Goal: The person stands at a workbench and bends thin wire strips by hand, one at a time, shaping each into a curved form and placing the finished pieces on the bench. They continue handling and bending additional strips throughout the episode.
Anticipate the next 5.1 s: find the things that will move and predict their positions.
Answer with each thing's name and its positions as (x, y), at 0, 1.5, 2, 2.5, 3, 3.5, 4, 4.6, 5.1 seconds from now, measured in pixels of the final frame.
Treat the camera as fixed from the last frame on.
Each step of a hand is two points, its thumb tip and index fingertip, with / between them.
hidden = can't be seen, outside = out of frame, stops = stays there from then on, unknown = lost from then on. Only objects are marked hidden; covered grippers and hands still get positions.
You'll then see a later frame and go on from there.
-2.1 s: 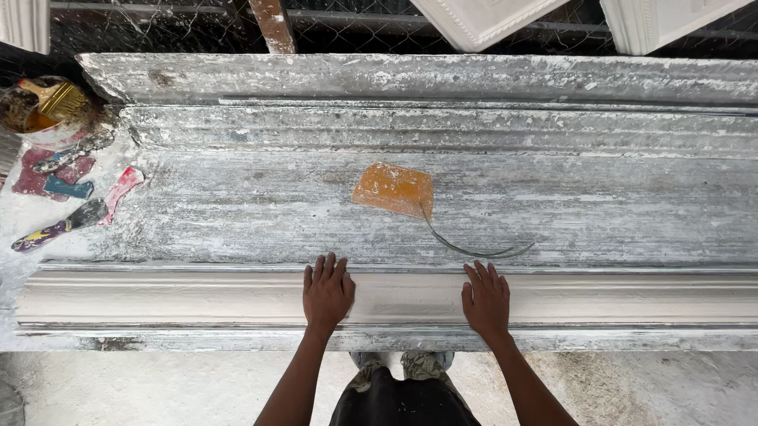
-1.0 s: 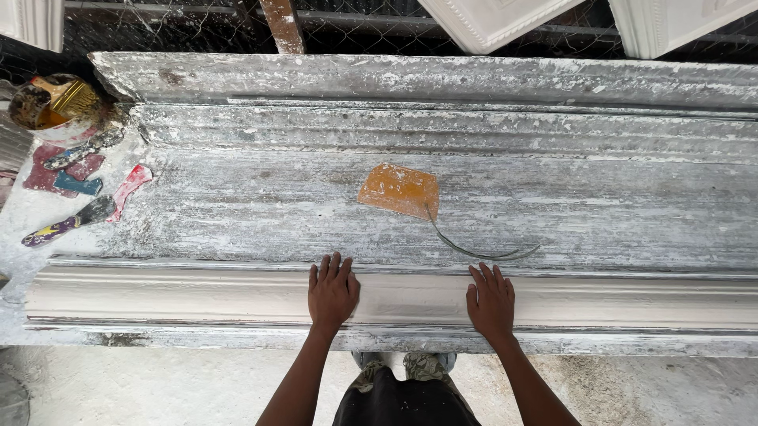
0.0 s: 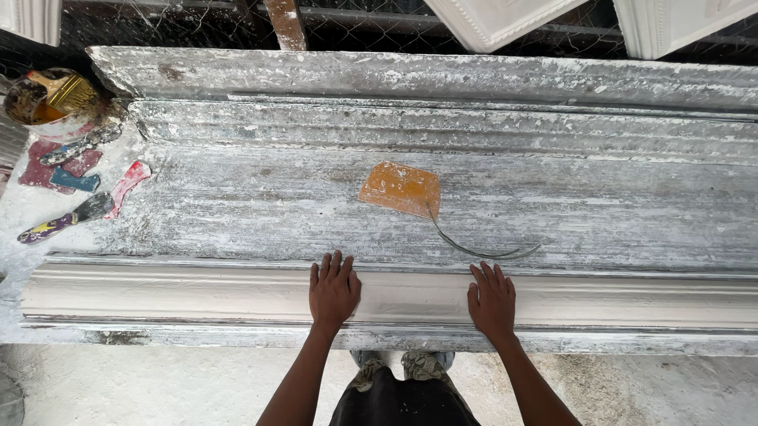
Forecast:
gray-green flexible strip: (480, 254) (480, 254) (469, 247) (423, 258) (367, 285) (347, 259) (338, 267) (332, 275) (327, 272)
left hand: (357, 264)/(353, 246) (358, 269)/(355, 250) (352, 270)/(350, 251) (367, 257)/(360, 242) (360, 273)/(370, 271) (346, 271)/(341, 275) (339, 281)/(328, 278) (326, 271)/(330, 263) (321, 270)/(320, 265)
right hand: (466, 275)/(467, 251) (469, 259)/(478, 235) (459, 240)/(466, 234) (414, 257)/(415, 258) (365, 295)/(366, 302) (351, 267)/(351, 258) (346, 257)/(346, 255) (344, 266)/(344, 271) (341, 269)/(337, 269)

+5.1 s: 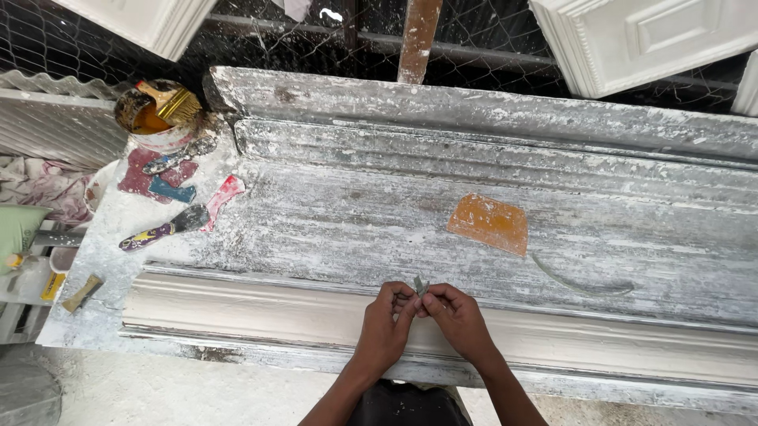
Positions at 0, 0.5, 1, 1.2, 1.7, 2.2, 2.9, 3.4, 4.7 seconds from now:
gray-green flexible strip: (419, 302) (415, 327) (422, 307) (421, 315) (422, 321) (422, 322) (536, 290) (504, 289) (436, 329)
short thin green strand: hidden hidden hidden hidden hidden hidden (360, 257) (356, 239) (356, 239)
left hand: (417, 300)/(412, 294) (412, 295)/(409, 288) (422, 309)/(418, 293) (417, 305)/(417, 293) (414, 304)/(410, 292) (417, 299)/(416, 292) (365, 265)/(366, 262) (351, 229)/(332, 211) (434, 296)/(432, 283)
right hand: (427, 298)/(419, 297) (425, 300)/(418, 298) (431, 307)/(423, 301) (430, 307)/(422, 301) (426, 304)/(421, 293) (424, 301)/(420, 299) (567, 288)/(559, 290) (515, 279)/(507, 272) (443, 299)/(438, 296)

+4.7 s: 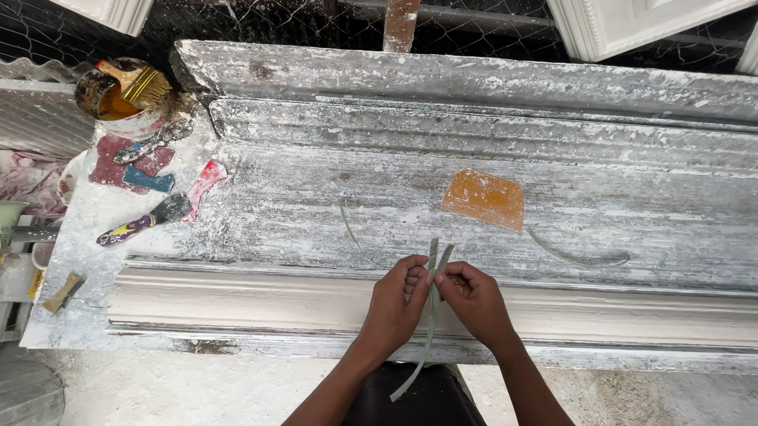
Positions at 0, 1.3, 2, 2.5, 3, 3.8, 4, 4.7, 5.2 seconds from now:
gray-green flexible strip: (432, 310) (488, 284) (461, 291) (437, 308) (438, 312) (439, 321) (495, 284) (472, 281) (438, 279)
thin curved green strand: hidden (383, 240) (355, 253) stops
thin curved green strand: hidden hidden hidden hidden hidden hidden (410, 262) (357, 249) (357, 249)
left hand: (430, 278)/(428, 264) (389, 251)/(391, 245) (392, 241)/(389, 230) (434, 275)/(432, 260) (435, 276)/(433, 268) (433, 276)/(434, 272) (401, 256)/(404, 254) (401, 258)/(383, 230) (410, 278)/(418, 278)
right hand: (439, 280)/(434, 276) (509, 285)/(499, 290) (470, 271)/(465, 260) (443, 272)/(439, 263) (440, 277)/(438, 274) (445, 282)/(442, 286) (499, 281)/(494, 284) (483, 270)/(475, 274) (444, 276)/(435, 272)

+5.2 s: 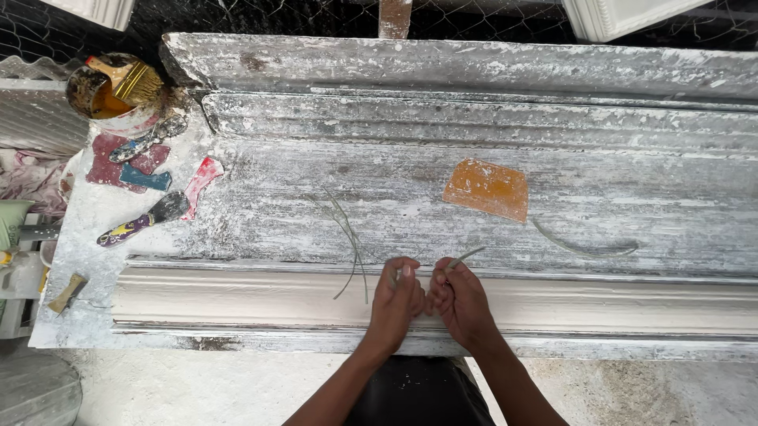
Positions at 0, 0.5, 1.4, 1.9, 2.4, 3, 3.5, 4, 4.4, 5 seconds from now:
gray-green flexible strip: (441, 272) (443, 261) (439, 266) (440, 286) (459, 294) (491, 264) (503, 263) (497, 300) (490, 282) (505, 267)
left hand: (412, 272)/(420, 272) (416, 269)/(427, 277) (437, 277)/(434, 282) (418, 293)/(443, 270) (431, 296)/(445, 284) (479, 282)/(477, 282) (501, 300)/(500, 292) (515, 331)/(514, 334) (497, 296)/(507, 294) (496, 254)/(498, 261)
right hand: (447, 269)/(437, 265) (451, 259)/(429, 260) (450, 260)/(430, 269) (442, 288)/(438, 292) (474, 288)/(463, 292) (484, 272)/(463, 270) (493, 271)/(482, 275) (495, 324)/(495, 327) (494, 291)/(490, 292) (504, 266)/(506, 254)

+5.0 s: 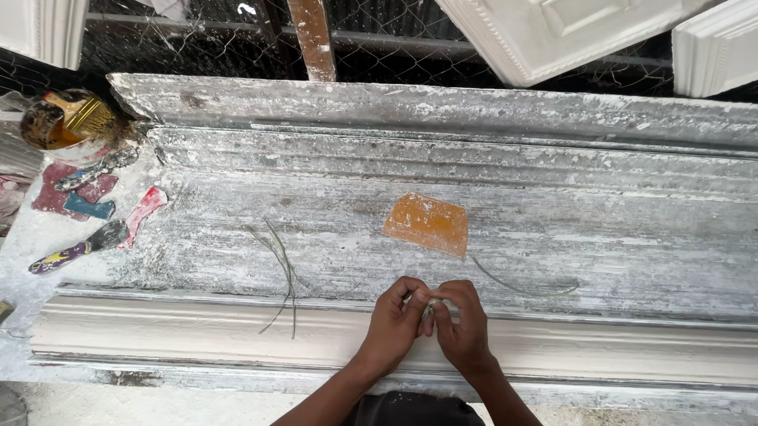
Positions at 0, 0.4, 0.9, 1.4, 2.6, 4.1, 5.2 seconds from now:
gray-green flexible strip: (436, 303) (440, 306) (431, 299) (420, 294) (443, 297) (432, 299) (447, 316)
left hand: (426, 290)/(430, 297) (433, 298)/(435, 301) (426, 304)/(430, 299) (412, 290)/(419, 292) (431, 310)/(427, 291) (413, 305)/(427, 308) (440, 340)/(442, 345)
right hand: (436, 302)/(437, 290) (444, 307)/(450, 301) (438, 299)/(432, 293) (422, 302)/(421, 289) (451, 296)/(447, 289) (471, 291)/(460, 289) (469, 294)/(469, 300)

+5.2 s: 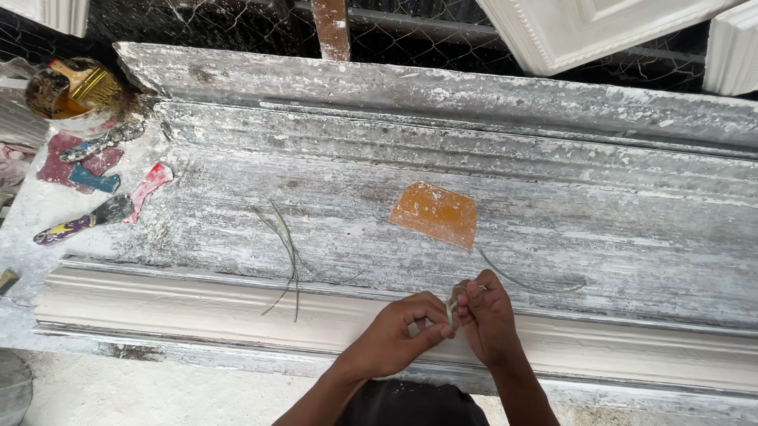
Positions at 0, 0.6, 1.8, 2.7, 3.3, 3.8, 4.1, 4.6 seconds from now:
gray-green flexible strip: (451, 308) (454, 309) (463, 305) (459, 314) (432, 302) (418, 310) (413, 300) (404, 245)
left hand: (444, 331)/(445, 335) (431, 321)/(443, 333) (445, 329)/(448, 329) (444, 323)/(436, 323) (411, 302)/(415, 299) (414, 289)/(408, 288) (409, 291)/(401, 282) (392, 279)/(392, 278)
right hand: (474, 287)/(474, 292) (477, 289)/(478, 295) (490, 297)/(489, 302) (480, 304)/(479, 306) (467, 301)/(468, 305) (439, 319)/(445, 319) (446, 309)/(449, 310) (483, 278)/(473, 272)

